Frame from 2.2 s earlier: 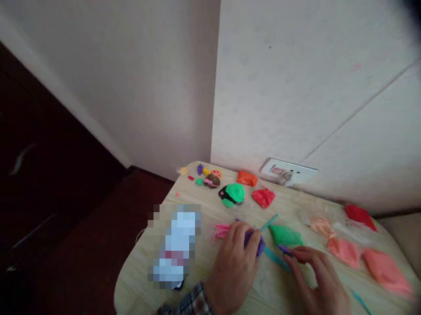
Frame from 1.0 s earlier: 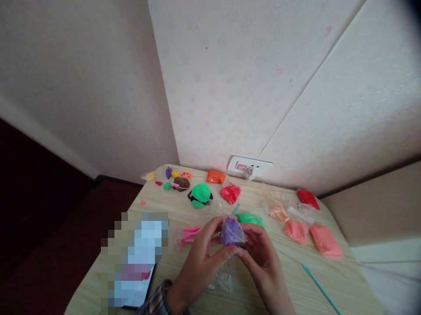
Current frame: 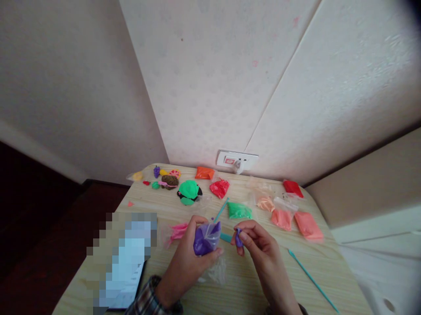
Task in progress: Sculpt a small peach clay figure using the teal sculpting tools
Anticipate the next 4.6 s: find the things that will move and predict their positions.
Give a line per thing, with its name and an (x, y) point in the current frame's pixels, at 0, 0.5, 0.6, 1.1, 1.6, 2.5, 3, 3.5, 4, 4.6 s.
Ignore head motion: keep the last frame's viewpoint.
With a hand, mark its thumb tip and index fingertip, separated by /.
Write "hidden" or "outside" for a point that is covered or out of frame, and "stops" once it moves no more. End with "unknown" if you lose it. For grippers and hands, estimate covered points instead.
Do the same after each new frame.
bag of purple clay: (207, 238) (213, 243) (213, 244) (214, 251) (211, 243) (204, 241) (201, 241) stops
small purple clay piece: (239, 238) (238, 239) (238, 243) (239, 243) (242, 247) (241, 254) (240, 242) (234, 233) hidden hidden
bag of pink clay: (178, 231) (178, 231) (178, 231) (178, 231) (178, 231) (178, 231) (178, 231) hidden hidden (168, 227)
left hand: (218, 250)/(209, 230) (225, 252)/(219, 240) (224, 250)/(220, 242) (228, 259)/(219, 241) (221, 250)/(211, 236) (206, 231)/(202, 240) (210, 240)/(199, 232) (196, 241)/(198, 239) (197, 240)/(198, 235) (197, 238)/(202, 232)
right hand: (239, 231)/(235, 234) (232, 242)/(227, 232) (226, 243)/(225, 235) (228, 240)/(227, 245) (231, 244)/(230, 252) (224, 247)/(218, 239) (228, 238)/(226, 228) (229, 229)/(224, 217) (191, 196)/(188, 186) (188, 195)/(188, 188)

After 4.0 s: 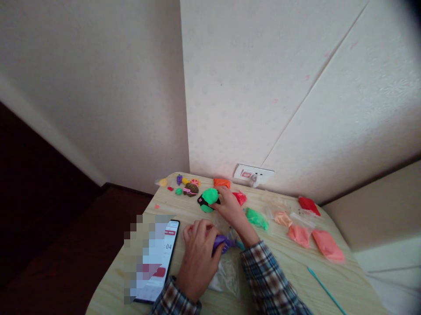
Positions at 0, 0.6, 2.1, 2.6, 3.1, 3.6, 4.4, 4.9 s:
bag of purple clay: (222, 243) (224, 242) (217, 215) (211, 218) (193, 218) stops
green and black clay figure: (209, 199) (210, 199) (240, 208) (231, 208) (230, 209) stops
bag of pink clay: hidden (194, 228) (187, 209) (183, 207) stops
left hand: (219, 243)/(221, 239) (219, 241)/(224, 236) (216, 224)/(220, 206) (206, 219)/(212, 203) (224, 207)/(227, 206) stops
right hand: (212, 203)/(209, 194) (209, 202)/(209, 196) (239, 209)/(238, 198) (231, 211)/(233, 198) (229, 212)/(231, 198) stops

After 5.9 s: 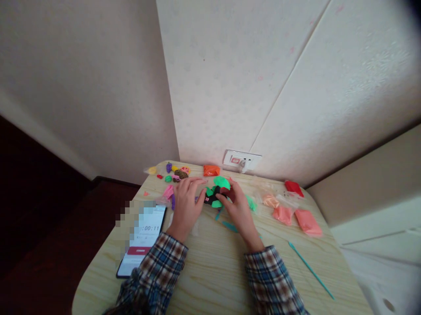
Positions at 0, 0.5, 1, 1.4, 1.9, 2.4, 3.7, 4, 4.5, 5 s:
green and black clay figure: (218, 192) (236, 192) (234, 192) (218, 200) (216, 204) stops
thin teal sculpting tool: (218, 215) (222, 213) hidden hidden hidden hidden hidden (240, 211) stops
left hand: (204, 189)/(206, 183) (240, 246)/(249, 228) (251, 242)/(257, 232) (199, 236)/(211, 229) (200, 229)/(211, 224) (207, 211)/(212, 204) (210, 236)/(218, 219) (210, 235)/(219, 219) (210, 234)/(220, 219) (216, 221)/(215, 220)
right hand: (217, 194)/(221, 183) (240, 195)/(257, 176) (237, 196)/(254, 176) (220, 201)/(235, 179) (218, 206)/(232, 183) (224, 214)/(226, 192) (225, 207)/(217, 193) (240, 219)/(237, 199) (261, 226)/(257, 213) (250, 227)/(246, 217)

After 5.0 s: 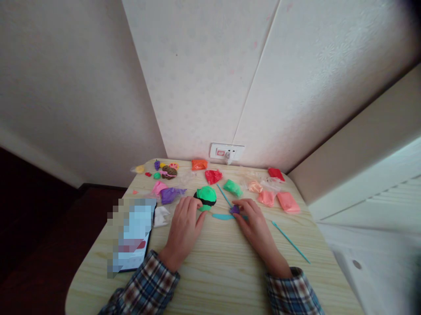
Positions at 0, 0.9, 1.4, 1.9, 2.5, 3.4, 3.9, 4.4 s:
small purple clay piece: (235, 210) (214, 226) (213, 229) (210, 225) (210, 230) (213, 227) (213, 226) (214, 231)
left hand: (203, 210)/(203, 210) (215, 227)/(212, 227) (211, 228)/(214, 230) (213, 228)/(215, 227) (211, 230)/(207, 237) (214, 227)/(213, 225) (216, 228)/(215, 225) (215, 230)/(212, 235)
right hand: (236, 212)/(232, 204) (213, 233)/(213, 225) (214, 233)/(215, 238) (217, 231)/(217, 232) (213, 235)/(218, 246) (215, 234)/(211, 230) (218, 232)/(218, 239) (213, 234)/(217, 244)

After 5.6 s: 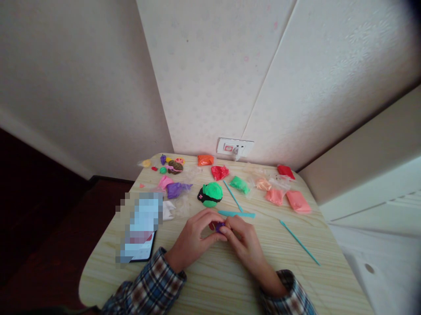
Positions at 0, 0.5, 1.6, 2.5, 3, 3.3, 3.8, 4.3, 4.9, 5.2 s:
bag of purple clay: (176, 189) (176, 189) (176, 189) (176, 189) (176, 189) (176, 189) (176, 189) (186, 188) (182, 195) (197, 213)
small purple clay piece: (219, 227) (214, 226) (213, 220) (215, 222) (218, 220) (215, 217) (217, 220) (220, 223) (220, 226) (230, 219)
left hand: (229, 236)/(227, 226) (217, 226)/(219, 231) (219, 222)/(222, 221) (218, 224)/(221, 229) (222, 227)/(227, 222) (219, 222)/(225, 211) (219, 222)/(222, 207) (194, 193)/(185, 174) (191, 198)/(185, 180) (208, 222)/(203, 194)
right hand: (220, 226)/(225, 240) (218, 226)/(222, 234) (223, 221)/(222, 223) (222, 224)/(219, 224) (226, 221)/(226, 225) (221, 228)/(216, 217) (215, 230)/(215, 222) (220, 226)/(220, 225) (221, 229)/(222, 231) (232, 221)/(229, 220)

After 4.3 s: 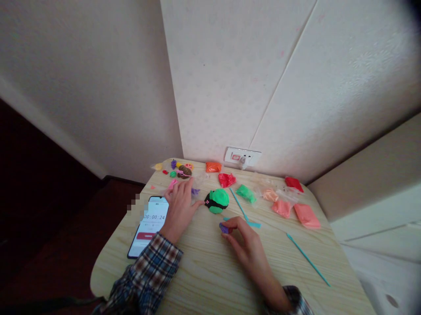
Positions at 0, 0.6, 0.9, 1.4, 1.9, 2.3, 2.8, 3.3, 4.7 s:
bag of purple clay: (193, 192) (190, 199) (203, 216) (221, 232) (216, 235) (216, 237) (217, 240) (220, 247) (224, 235)
small purple clay piece: (224, 228) (225, 232) (235, 225) (234, 231) (230, 231) hidden hidden hidden hidden
left hand: (200, 197)/(193, 179) (198, 202)/(193, 184) (213, 226)/(210, 199) (219, 229)/(228, 221) (232, 260)/(226, 227) (232, 259)/(226, 231) (234, 259)/(226, 232) (233, 241)/(229, 224) (228, 228)/(230, 222)
right hand: (225, 232)/(224, 231) (226, 234)/(226, 237) (237, 227)/(233, 226) (236, 233)/(232, 232) (230, 233)/(229, 233) (231, 234)/(221, 227) (223, 233)/(213, 232) (232, 240)/(216, 228) (235, 227)/(229, 225)

